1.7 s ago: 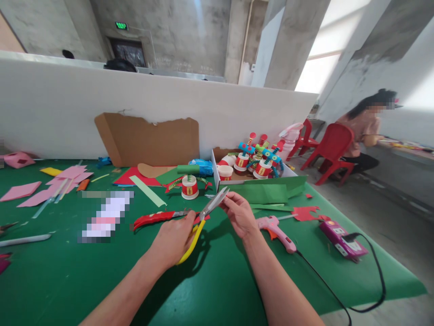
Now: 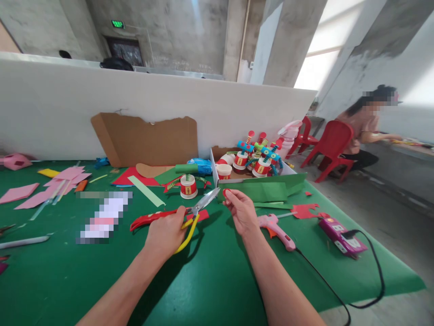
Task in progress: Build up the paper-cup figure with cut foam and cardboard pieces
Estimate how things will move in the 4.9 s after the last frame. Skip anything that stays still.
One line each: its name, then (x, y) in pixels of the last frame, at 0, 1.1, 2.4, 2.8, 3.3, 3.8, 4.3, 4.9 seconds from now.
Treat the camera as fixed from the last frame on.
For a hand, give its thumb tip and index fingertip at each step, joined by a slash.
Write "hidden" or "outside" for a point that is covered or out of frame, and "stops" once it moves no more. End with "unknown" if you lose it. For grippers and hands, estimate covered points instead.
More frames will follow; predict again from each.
scissors with red and yellow handles: (194, 216) (205, 235) (196, 209) stops
small red circle cutout: (225, 193) (217, 199) (200, 241) stops
left hand: (185, 222)/(183, 217) (192, 216)/(192, 218) (185, 214)/(193, 212) (181, 238)/(192, 244) (183, 242)/(200, 244) stops
right hand: (225, 191)/(227, 192) (216, 197)/(219, 197) (205, 219)/(207, 223) (200, 245)/(198, 237) (261, 205)/(261, 207) (245, 203)/(245, 206) (207, 195)/(206, 198) (217, 186)/(220, 189)

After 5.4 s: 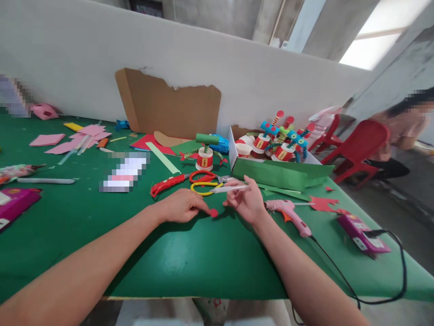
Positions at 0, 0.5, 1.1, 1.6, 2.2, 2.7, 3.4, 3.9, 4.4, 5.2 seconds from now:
translucent white pen: (229, 188) (236, 192) (242, 195) (240, 198) (235, 209) (244, 202) (242, 200) (240, 202) stops
right hand: (242, 173)/(228, 184) (224, 188)/(230, 190) (226, 187)/(229, 191) (224, 190)/(225, 193) (217, 200)/(220, 211) (226, 188)/(218, 199) (221, 196)/(228, 201) (217, 200)/(226, 205) stops

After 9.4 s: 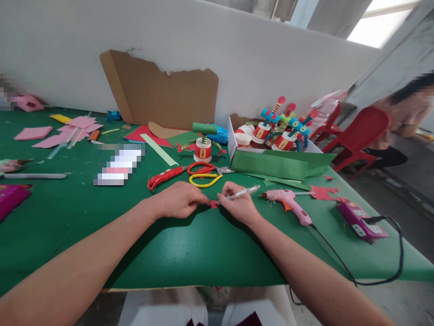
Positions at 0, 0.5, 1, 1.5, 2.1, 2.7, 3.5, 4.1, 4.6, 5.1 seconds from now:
translucent white pen: (239, 195) (239, 194) (239, 194) (247, 188) (238, 195) stops
right hand: (218, 195)/(226, 199) (218, 195)/(226, 199) (218, 194)/(226, 199) (226, 186)/(234, 192) (216, 195)/(225, 199) stops

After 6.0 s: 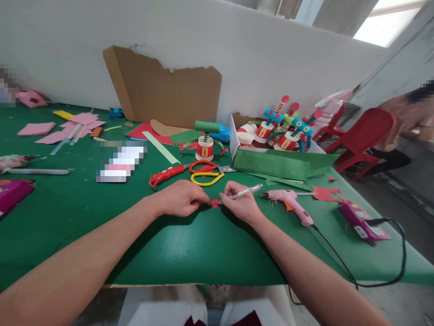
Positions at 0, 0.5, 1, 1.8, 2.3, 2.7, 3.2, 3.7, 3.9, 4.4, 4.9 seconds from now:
small red circle cutout: (215, 203) (215, 203) (215, 203) (215, 203) (217, 203) (223, 175) (230, 174) stops
translucent white pen: (241, 193) (240, 193) (245, 189) (248, 190) (251, 188) (259, 185) (250, 188) (247, 190) stops
left hand: (197, 202)/(212, 208) (197, 202)/(212, 208) (197, 202)/(212, 208) (202, 195)/(211, 199) (211, 205)/(212, 205) (216, 181)/(222, 178) (209, 192)/(219, 194) (210, 194)/(217, 195) stops
right hand: (220, 194)/(228, 198) (219, 194)/(227, 198) (223, 187)/(231, 193) (228, 181)/(234, 186) (233, 177)/(237, 186) (243, 171)/(244, 177) (229, 180)/(235, 186) (226, 182)/(231, 187) (228, 183)/(233, 189) (227, 184)/(234, 190) (225, 186)/(232, 192)

